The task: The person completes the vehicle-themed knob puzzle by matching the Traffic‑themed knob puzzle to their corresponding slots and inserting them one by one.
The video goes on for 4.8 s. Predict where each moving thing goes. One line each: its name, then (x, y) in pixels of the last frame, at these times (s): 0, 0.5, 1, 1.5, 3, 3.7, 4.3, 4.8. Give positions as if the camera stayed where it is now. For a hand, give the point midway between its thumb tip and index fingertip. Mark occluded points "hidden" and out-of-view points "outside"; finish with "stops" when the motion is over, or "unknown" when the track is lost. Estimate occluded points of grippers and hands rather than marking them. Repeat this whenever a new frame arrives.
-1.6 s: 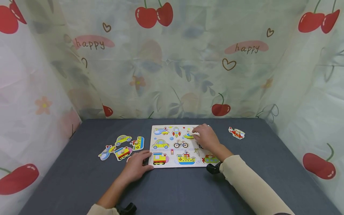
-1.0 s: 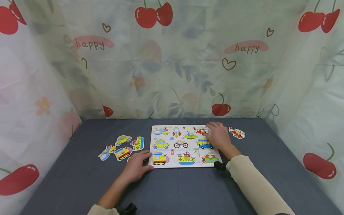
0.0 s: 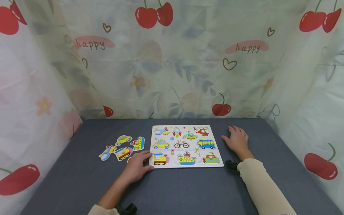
red helicopter puzzle piece: (237, 133) (236, 133) (234, 133) (229, 133) (220, 131) (207, 131) (202, 130) (202, 130)
right hand: (225, 131) (233, 132) (232, 133) (227, 133) (220, 130) (207, 129) (201, 129) (201, 129)

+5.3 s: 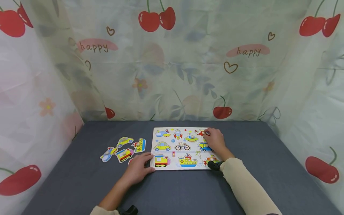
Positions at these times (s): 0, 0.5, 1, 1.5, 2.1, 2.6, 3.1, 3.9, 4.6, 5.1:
yellow and blue ship puzzle piece: (140, 145) (140, 145) (140, 145) (140, 145) (141, 144) (141, 145) (142, 143) (153, 146) (167, 152) (177, 157)
left hand: (156, 160) (156, 160) (156, 160) (152, 152) (142, 142) (140, 144) (141, 141) (154, 142) (167, 148) (176, 152)
right hand: (203, 132) (210, 138) (214, 147) stops

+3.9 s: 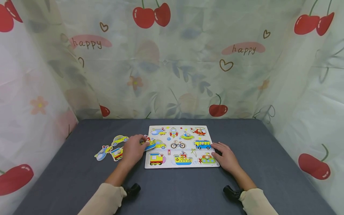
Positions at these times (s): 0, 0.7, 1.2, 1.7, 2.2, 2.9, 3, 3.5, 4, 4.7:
yellow and blue ship puzzle piece: (149, 145) (162, 151) (172, 156) (178, 157) (181, 156) (184, 158) stops
left hand: (149, 140) (162, 146) (172, 151) (176, 153) (181, 152) (183, 154) (184, 155) (184, 155) (185, 156) (175, 147)

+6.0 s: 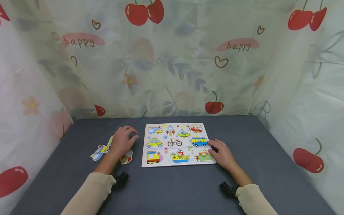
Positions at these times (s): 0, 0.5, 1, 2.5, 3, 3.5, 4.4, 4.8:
yellow car puzzle piece: (112, 140) (115, 139) (119, 139) (119, 138) (126, 138) (135, 139) (148, 142) (153, 143)
left hand: (139, 134) (133, 134) (126, 134) (121, 135) (128, 135) (136, 136) (149, 139) (153, 140)

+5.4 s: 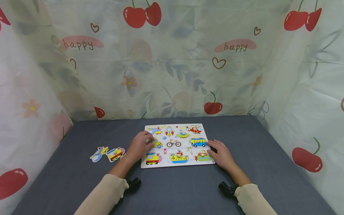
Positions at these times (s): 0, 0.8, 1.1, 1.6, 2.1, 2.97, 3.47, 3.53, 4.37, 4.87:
left hand: (155, 141) (156, 143) (156, 143) (154, 142) (141, 144) (125, 148) (119, 150) (119, 150) (120, 150) (122, 148)

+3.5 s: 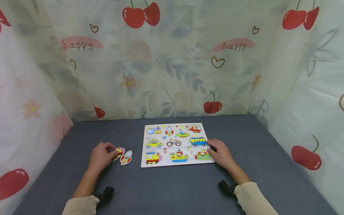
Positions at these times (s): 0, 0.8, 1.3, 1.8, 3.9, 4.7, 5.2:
red and yellow train puzzle piece: (116, 153) (118, 152) (120, 150) (127, 152) (151, 156) (153, 157) (153, 158)
left hand: (119, 150) (120, 150) (122, 147) (130, 149) (154, 150) (156, 154) (156, 156)

